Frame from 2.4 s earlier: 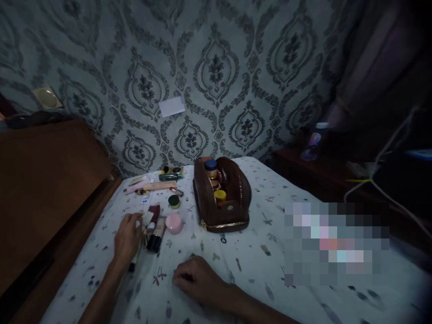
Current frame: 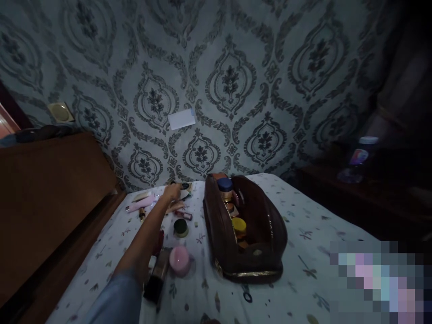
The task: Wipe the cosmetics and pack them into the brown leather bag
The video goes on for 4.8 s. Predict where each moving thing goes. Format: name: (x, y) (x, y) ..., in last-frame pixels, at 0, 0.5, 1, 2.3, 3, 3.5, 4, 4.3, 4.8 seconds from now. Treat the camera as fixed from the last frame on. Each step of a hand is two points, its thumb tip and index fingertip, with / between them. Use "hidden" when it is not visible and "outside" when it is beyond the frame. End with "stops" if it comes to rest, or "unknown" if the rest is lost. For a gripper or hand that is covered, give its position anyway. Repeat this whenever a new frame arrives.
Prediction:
square gold jar with round black lid: (186, 186) (188, 189) (176, 188) outside outside outside outside outside outside
white wipe: hidden hidden (163, 209) hidden (179, 295) (181, 303) outside outside (174, 322)
left hand: (182, 189)/(180, 186) (192, 186)/(188, 183) (178, 182)/(178, 182) outside outside/(183, 301) outside/(187, 304) outside outside outside

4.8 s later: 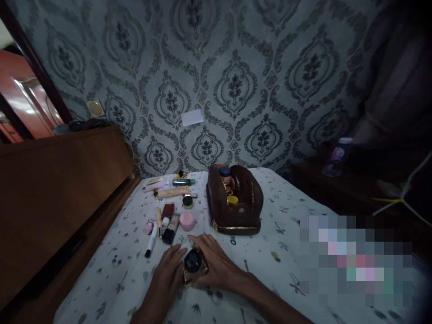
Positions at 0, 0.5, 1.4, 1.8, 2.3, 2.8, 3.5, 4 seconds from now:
square gold jar with round black lid: (194, 264) (194, 263) (196, 268) (196, 263) (199, 269) (195, 270) (194, 262) (200, 271)
white wipe: (186, 247) (186, 249) (190, 251) (197, 252) (196, 249) (190, 253) (195, 274) (194, 257)
left hand: (179, 264)/(187, 250) (180, 271)/(187, 253) (179, 270)/(190, 254) (206, 289)/(217, 279) (189, 265)/(194, 247) (189, 289)/(188, 253) (191, 300)/(198, 283) (196, 279)/(200, 258)
right hand: (193, 289)/(186, 237) (191, 284)/(192, 243) (200, 293)/(200, 241) (206, 284)/(205, 235) (199, 293)/(203, 234) (199, 289)/(198, 250) (204, 287)/(195, 240) (202, 285)/(194, 240)

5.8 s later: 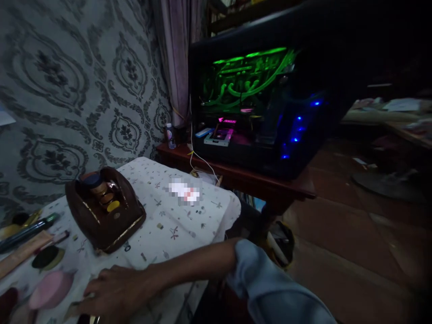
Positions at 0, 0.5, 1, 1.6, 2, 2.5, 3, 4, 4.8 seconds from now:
square gold jar with round black lid: hidden hidden outside outside outside (61, 317) (67, 308) (67, 323) (67, 301)
white wipe: hidden hidden outside outside outside outside (26, 322) (36, 308) (54, 304)

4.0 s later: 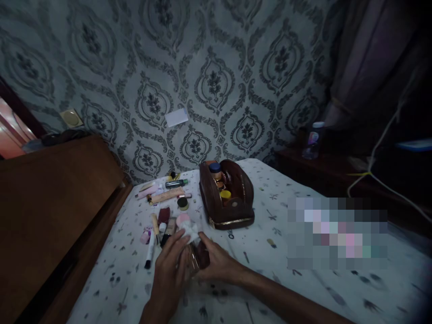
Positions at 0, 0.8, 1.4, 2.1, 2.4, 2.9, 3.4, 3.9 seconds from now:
square gold jar with round black lid: (198, 256) (202, 243) (199, 243) (195, 245) (188, 242) (187, 246) (190, 234) (192, 257)
white wipe: (190, 232) (199, 239) (190, 240) (189, 237) (172, 234) (179, 229) (186, 238) (193, 234)
left hand: (184, 250)/(192, 238) (192, 257)/(200, 243) (190, 259)/(193, 240) (194, 261)/(189, 235) (173, 243)/(174, 235) (175, 248)/(179, 236) (186, 262)/(195, 248) (188, 249)/(193, 239)
right hand: (191, 282)/(189, 239) (192, 265)/(189, 231) (198, 249)/(193, 233) (199, 245)/(194, 236) (199, 232)/(199, 238) (196, 241)/(196, 241) (199, 239)/(198, 237) (196, 249)/(194, 245)

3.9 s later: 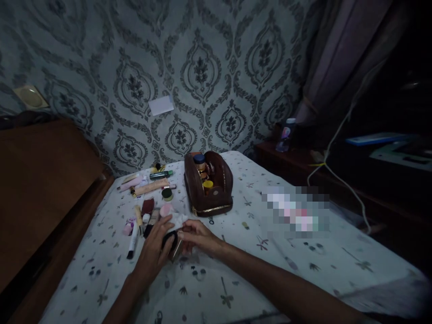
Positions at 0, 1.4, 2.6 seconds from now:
square gold jar with round black lid: (174, 243) (176, 237) (191, 198)
white wipe: (175, 222) (167, 221) (190, 239)
left hand: (171, 236)/(175, 227) (164, 229)/(165, 218) (181, 232)/(181, 226)
right hand: (178, 235)/(177, 232) (178, 232)/(174, 224) (190, 205)/(192, 191)

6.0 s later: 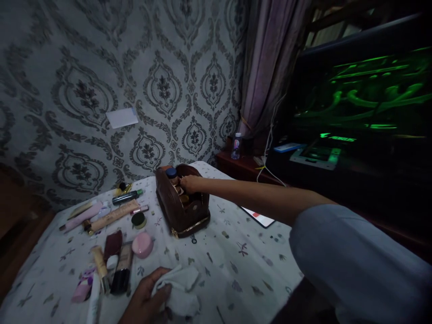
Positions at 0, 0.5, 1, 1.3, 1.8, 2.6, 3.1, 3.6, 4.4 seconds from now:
white wipe: (178, 288) (179, 289) (177, 291) (175, 300) (176, 305) (139, 287) hidden hidden (107, 301)
beige foundation bottle with black cap: (123, 268) (123, 268) (123, 268) (123, 268) (123, 268) (123, 268) (123, 268) (123, 268) (123, 279)
left hand: (171, 282)/(177, 279) (169, 282)/(174, 277) (169, 279)/(170, 283) (173, 277)/(168, 291) (175, 280)/(169, 292) (142, 269)/(143, 262) unknown
right hand: (182, 193)/(181, 188) (166, 193)/(170, 195) (151, 251)/(165, 254) (152, 253)/(164, 257) (156, 254)/(169, 257) (148, 259)/(159, 267) stops

